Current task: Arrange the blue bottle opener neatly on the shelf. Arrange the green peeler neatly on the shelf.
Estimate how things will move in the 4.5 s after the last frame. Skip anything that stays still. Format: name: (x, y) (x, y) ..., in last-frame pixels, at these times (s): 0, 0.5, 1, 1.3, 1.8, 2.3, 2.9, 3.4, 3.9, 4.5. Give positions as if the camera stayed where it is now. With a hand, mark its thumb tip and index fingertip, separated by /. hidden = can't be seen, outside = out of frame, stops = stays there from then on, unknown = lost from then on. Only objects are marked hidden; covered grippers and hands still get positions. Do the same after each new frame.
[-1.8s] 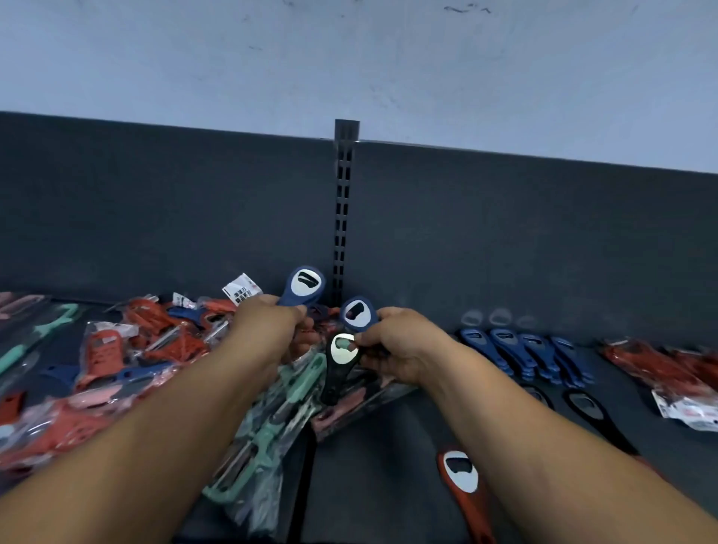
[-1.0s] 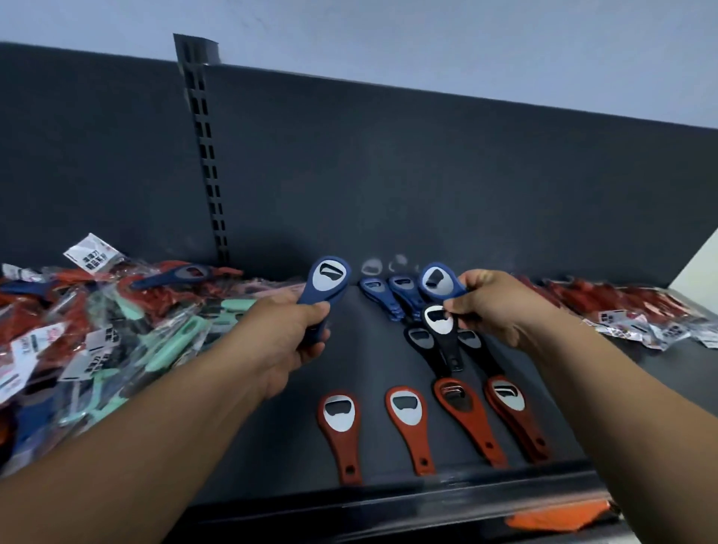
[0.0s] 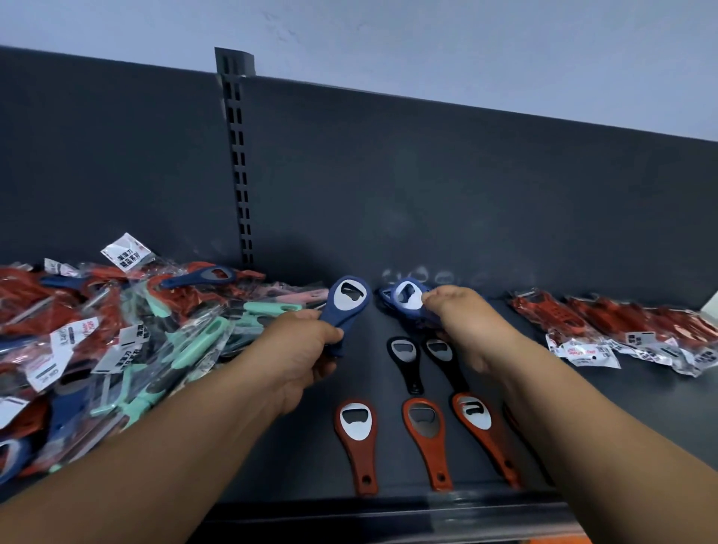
blue bottle opener: (412, 301) (437, 291) hidden hidden hidden hidden hidden hidden hidden hidden
blue bottle opener: (344, 305) (349, 284) (347, 281) (356, 276) (421, 276) hidden hidden hidden hidden hidden
blue bottle opener: hidden hidden hidden hidden (385, 259) (380, 271) (438, 275) (453, 299) hidden hidden
left hand: (340, 332)/(348, 323) (345, 307)/(355, 295) (344, 303)/(354, 290) (354, 300)/(362, 291) (385, 282)/(399, 290) (385, 291)/(385, 282) (447, 298)/(437, 295) (349, 304)/(334, 276) (242, 300)/(226, 261) (200, 358)/(181, 310)
right hand: (421, 298)/(418, 309) (442, 297)/(440, 292) (404, 292)/(407, 286) (411, 280)/(413, 282) (429, 277)/(433, 269) (437, 289)/(437, 287) (441, 278)/(444, 273) (462, 290)/(464, 290) (389, 266)/(391, 265) (264, 335)/(264, 315)

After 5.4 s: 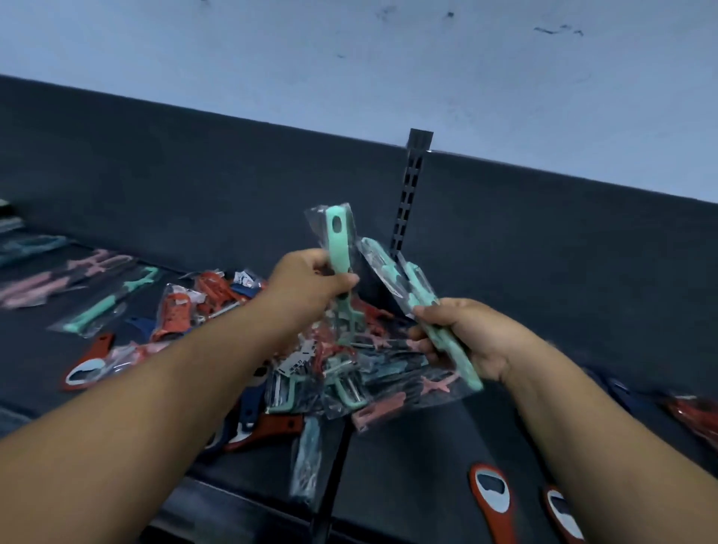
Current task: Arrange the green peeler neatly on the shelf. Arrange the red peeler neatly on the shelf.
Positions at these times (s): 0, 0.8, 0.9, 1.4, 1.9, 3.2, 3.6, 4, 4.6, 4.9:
wrapped green peeler: (338, 256) (102, 246) (70, 239) (39, 255) (107, 296) stops
bunch of wrapped green peelers: (424, 308) (173, 268) (131, 261) (120, 277) (143, 304) (142, 298) stops
wrapped red peeler: hidden hidden hidden hidden hidden (189, 296) (164, 264) (106, 274) (114, 307) (131, 341)
bunch of wrapped red peelers: hidden hidden hidden hidden hidden (155, 380) (155, 380) (135, 371) (191, 252) (213, 299)
left hand: (356, 274)/(355, 273) (99, 251)/(103, 224) (61, 241)/(59, 206) (25, 257)/(37, 240) (97, 296)/(108, 289) (176, 323)/(184, 286) (158, 282)/(165, 273) (106, 297)/(112, 280) (107, 306)/(109, 296) (158, 315)/(154, 334)
right hand: (412, 314)/(416, 318) (106, 261)/(108, 257) (56, 255)/(59, 249) (58, 259)/(73, 266) (122, 299)/(107, 292) (232, 323)/(245, 305) (163, 325)/(176, 289) (113, 410)/(139, 329) (154, 285)/(171, 252) (168, 345)/(195, 304)

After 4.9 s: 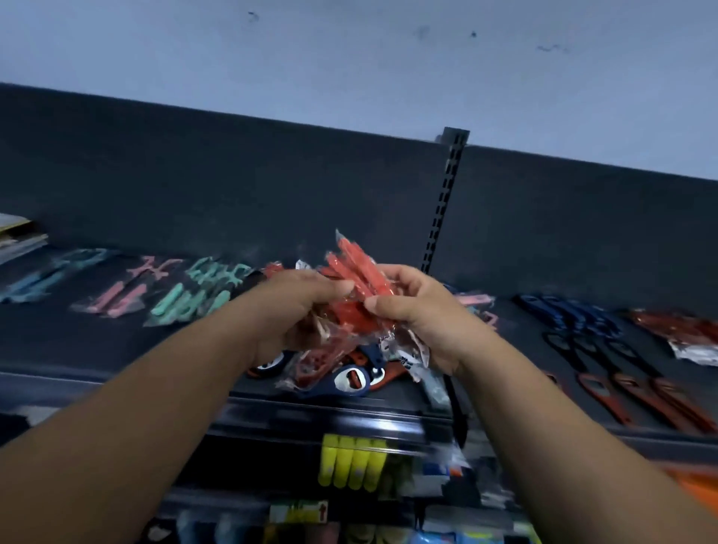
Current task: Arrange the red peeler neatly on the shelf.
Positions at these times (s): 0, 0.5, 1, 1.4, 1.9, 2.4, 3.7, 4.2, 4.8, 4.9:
wrapped red peeler: (340, 307) (484, 279) (656, 290) (706, 296) (679, 314) (685, 327) hidden hidden hidden hidden
bunch of wrapped red peelers: (365, 275) (501, 281) (675, 296) outside outside outside hidden hidden hidden hidden
bunch of wrapped red peelers: hidden hidden hidden hidden hidden hidden hidden (328, 357) (344, 316) (346, 310)
left hand: (358, 286)/(357, 300) (497, 305)/(495, 291) (672, 309)/(679, 302) (707, 306)/(717, 301) (694, 322)/(683, 319) (696, 319)/(661, 316) (445, 303)/(420, 261) (339, 329)/(330, 318) (336, 338)/(326, 308) (334, 326)/(325, 303)
right hand: (364, 308)/(362, 278) (495, 293)/(487, 288) (686, 298)/(675, 296) outside outside outside (465, 309)/(460, 274) (385, 378)/(375, 357) (381, 358)/(365, 333) (374, 361)/(364, 337)

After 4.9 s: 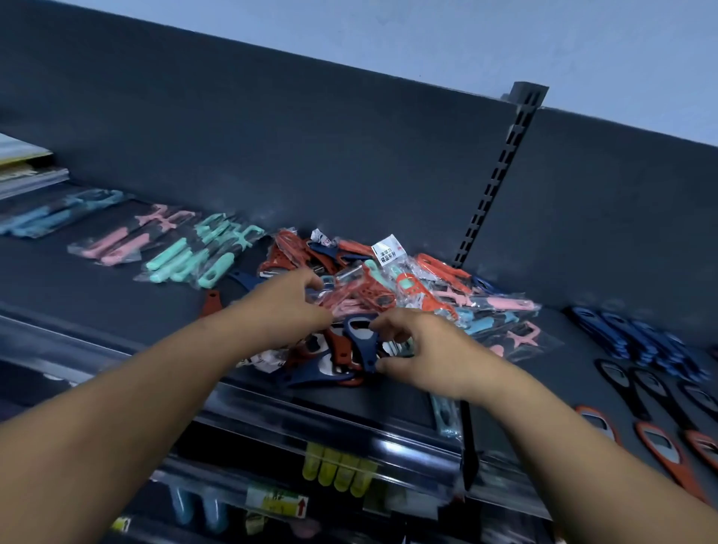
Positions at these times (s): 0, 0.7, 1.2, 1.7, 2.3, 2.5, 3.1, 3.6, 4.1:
bunch of wrapped red peelers: (351, 296) (374, 278) (395, 297) (443, 235) (649, 281) outside outside outside outside
wrapped red peeler: (417, 292) (416, 289) (440, 272) (493, 276) (687, 331) outside outside outside hidden
left hand: (333, 313)/(328, 284) (353, 288)/(370, 264) (377, 301)/(386, 275) (438, 261)/(428, 258) (648, 317)/(645, 302) outside outside outside outside
right hand: (373, 362)/(366, 331) (415, 304)/(424, 277) (447, 289)/(446, 287) (493, 286)/(514, 267) outside outside outside outside outside

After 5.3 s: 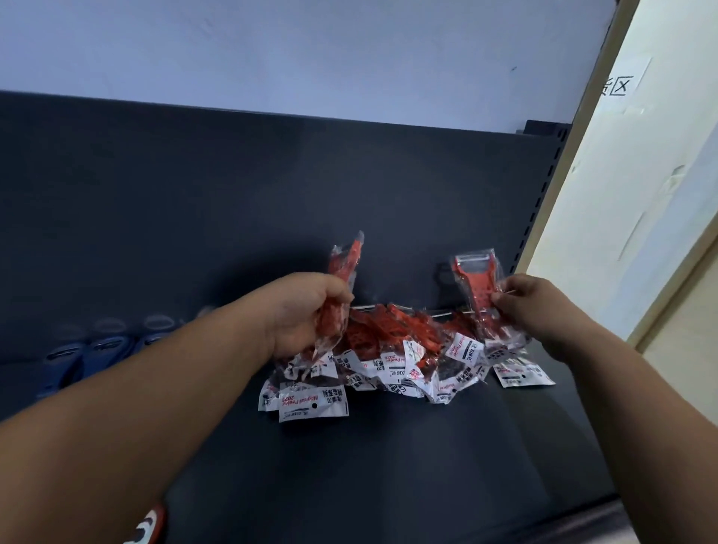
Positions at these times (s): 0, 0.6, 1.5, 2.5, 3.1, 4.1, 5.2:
bunch of wrapped red peelers: (338, 294) (373, 294) (401, 265) (323, 342) (318, 338) hidden hidden
wrapped red peeler: (481, 294) (482, 325) hidden hidden hidden hidden hidden
left hand: (348, 302)/(355, 296) (366, 317)/(361, 281) (421, 276)/(422, 283) (346, 319)/(310, 316) (332, 332)/(291, 292) outside outside
right hand: (495, 297)/(489, 300) (462, 281)/(464, 279) (405, 318)/(422, 307) (463, 325)/(459, 314) (463, 298)/(460, 291) outside outside

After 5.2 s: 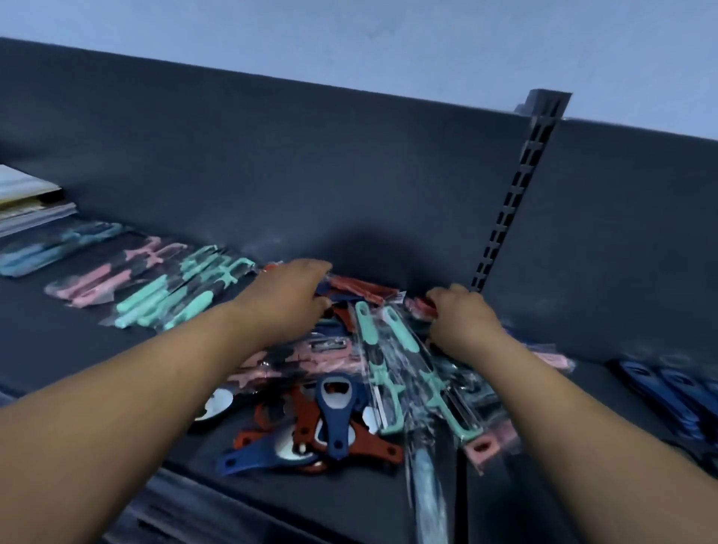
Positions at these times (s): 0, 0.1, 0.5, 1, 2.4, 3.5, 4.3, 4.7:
wrapped red peeler: (422, 307) (419, 302) (431, 266) (431, 272) outside outside hidden hidden
wrapped red peeler: (361, 289) (361, 289) (371, 293) (380, 245) outside outside hidden hidden
left hand: (328, 296)/(330, 258) (335, 287)/(343, 253) (353, 292)/(361, 292) (366, 226)/(372, 238) outside outside (546, 363)/(519, 294) (381, 314)/(370, 260)
right hand: (444, 324)/(432, 298) (441, 313)/(431, 300) (448, 270)/(447, 260) (460, 279)/(467, 269) outside outside (573, 379)/(576, 323) (414, 341)/(427, 296)

